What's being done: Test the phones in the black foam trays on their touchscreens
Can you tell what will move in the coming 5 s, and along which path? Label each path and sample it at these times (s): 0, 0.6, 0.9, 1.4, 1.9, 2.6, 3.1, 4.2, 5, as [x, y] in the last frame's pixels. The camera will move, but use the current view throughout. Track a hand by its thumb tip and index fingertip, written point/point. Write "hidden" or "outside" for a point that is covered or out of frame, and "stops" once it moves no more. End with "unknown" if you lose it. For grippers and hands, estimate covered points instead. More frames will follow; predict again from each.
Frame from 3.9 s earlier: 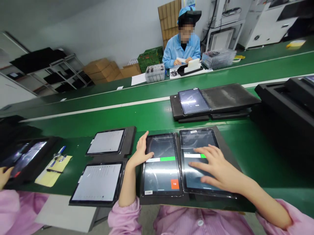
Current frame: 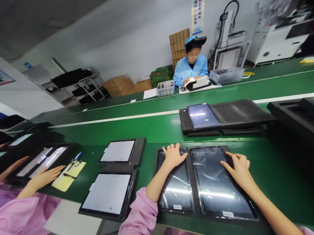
left hand: [186, 154]/[180, 149] [157, 161]/[154, 152] [155, 174]/[161, 164] [158, 165]/[165, 162] [156, 159]/[158, 152] [158, 173]/[158, 154] [164, 169]/[154, 153] [161, 178]/[157, 156] [164, 170]/[154, 153]
right hand: [222, 160]/[224, 154] [237, 172]/[239, 160] [246, 183]/[241, 169] [236, 178]/[225, 173] [244, 166]/[237, 153] [252, 165]/[245, 154] [216, 199]/[206, 189] [233, 197]/[230, 186] [228, 187]/[221, 169]

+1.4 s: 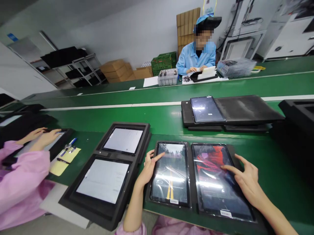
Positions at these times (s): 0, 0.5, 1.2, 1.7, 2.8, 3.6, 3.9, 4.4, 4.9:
left hand: [155, 157]/[162, 154] [153, 150]/[155, 143] [154, 164]/[155, 146] [160, 161]/[151, 143] [157, 169]/[154, 147] [161, 162]/[151, 144] [176, 148]/[178, 140] [184, 156]/[185, 148] [175, 147]/[177, 146]
right hand: [233, 175]/[222, 168] [243, 164]/[237, 150] [251, 163]/[244, 151] [212, 194]/[203, 183] [229, 192]/[227, 182] [225, 183]/[220, 165] [227, 150]/[220, 143] [225, 147]/[215, 144] [230, 144]/[217, 147]

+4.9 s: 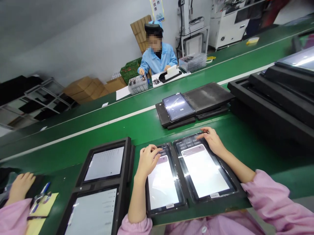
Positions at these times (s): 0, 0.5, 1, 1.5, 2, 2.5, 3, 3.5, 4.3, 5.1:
left hand: [159, 153]/[162, 151] [164, 141]/[170, 144] [163, 149]/[169, 142] [167, 142]/[168, 145] [163, 139]/[166, 145] [165, 140]/[168, 146] [169, 145]/[172, 145] [161, 149]/[168, 140] [160, 155]/[163, 140] [141, 165]/[147, 155]
right hand: [204, 133]/[197, 139] [206, 132]/[200, 137] [205, 132]/[200, 137] [206, 131]/[201, 135] [204, 131]/[201, 136] [203, 132]/[199, 135] [207, 128]/[197, 132] [203, 134]/[196, 138] [204, 141]/[200, 132] [196, 184]/[189, 178]

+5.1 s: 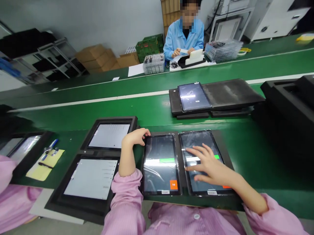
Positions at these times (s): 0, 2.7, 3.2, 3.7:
black foam tray with two tablets: [181, 164] [227, 102] hidden outside

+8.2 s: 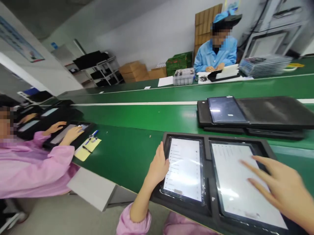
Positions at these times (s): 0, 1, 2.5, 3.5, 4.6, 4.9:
left hand: [168, 159]/[161, 142] [169, 154]/[162, 142] [169, 161]/[172, 151] [170, 164]/[175, 157] [202, 154]/[203, 139] [196, 149]/[197, 145]

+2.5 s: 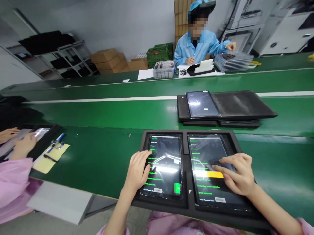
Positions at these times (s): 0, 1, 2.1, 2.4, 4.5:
left hand: [147, 163]/[151, 152] [149, 166]/[154, 158] [180, 151]/[181, 136] [174, 147]/[176, 142] [167, 145]/[173, 131]
right hand: [223, 172]/[213, 169] [218, 166]/[207, 163] [215, 142]/[207, 140] [226, 137]/[215, 143] unknown

